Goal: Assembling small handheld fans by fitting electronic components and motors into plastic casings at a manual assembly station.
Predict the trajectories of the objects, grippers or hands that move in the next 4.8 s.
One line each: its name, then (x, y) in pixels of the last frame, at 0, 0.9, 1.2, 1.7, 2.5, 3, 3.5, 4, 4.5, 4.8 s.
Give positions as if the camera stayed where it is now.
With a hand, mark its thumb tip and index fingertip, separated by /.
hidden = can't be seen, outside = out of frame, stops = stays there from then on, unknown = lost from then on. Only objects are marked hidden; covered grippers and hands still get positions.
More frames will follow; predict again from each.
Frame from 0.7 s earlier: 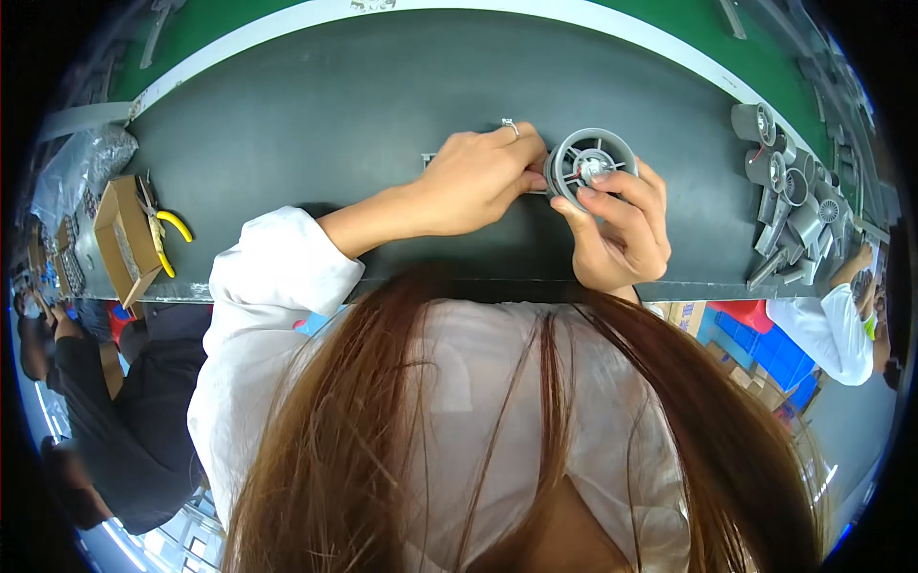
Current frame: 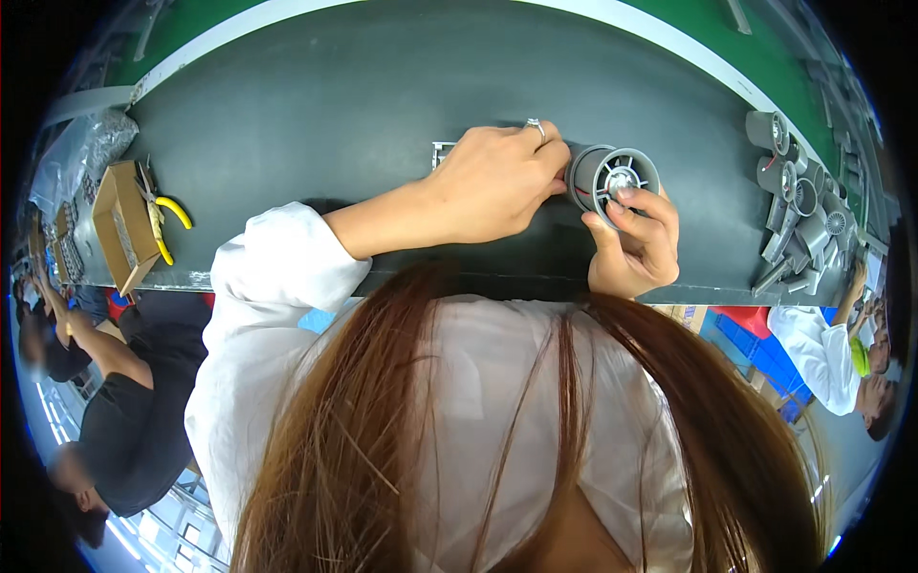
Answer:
gray fan casing with handle: (565, 172) (561, 177) (560, 175) (557, 170) (551, 172) (547, 182) (539, 194) (535, 204) (526, 220) (521, 230)
gray spoked cylindrical motor insert: (620, 182) (616, 215) (614, 200) (602, 175) (593, 170) (590, 178) (579, 191) (581, 207) (574, 217) (569, 226)
left hand: (557, 189)/(549, 166) (544, 207)/(545, 188) (543, 204)/(544, 183) (536, 199)/(541, 175) (540, 184)/(529, 167) (527, 190)/(528, 173) (514, 203)/(516, 194) (509, 211)/(504, 207) (490, 231)/(494, 225) (483, 243)/(488, 233)
right hand: (579, 207)/(607, 209) (572, 244)/(602, 241) (570, 230)/(599, 223) (560, 191)/(584, 205) (561, 188)/(591, 125) (557, 194)/(590, 137) (550, 203)/(581, 150) (554, 213)/(583, 169) (545, 228)/(571, 184) (542, 233)/(567, 186)

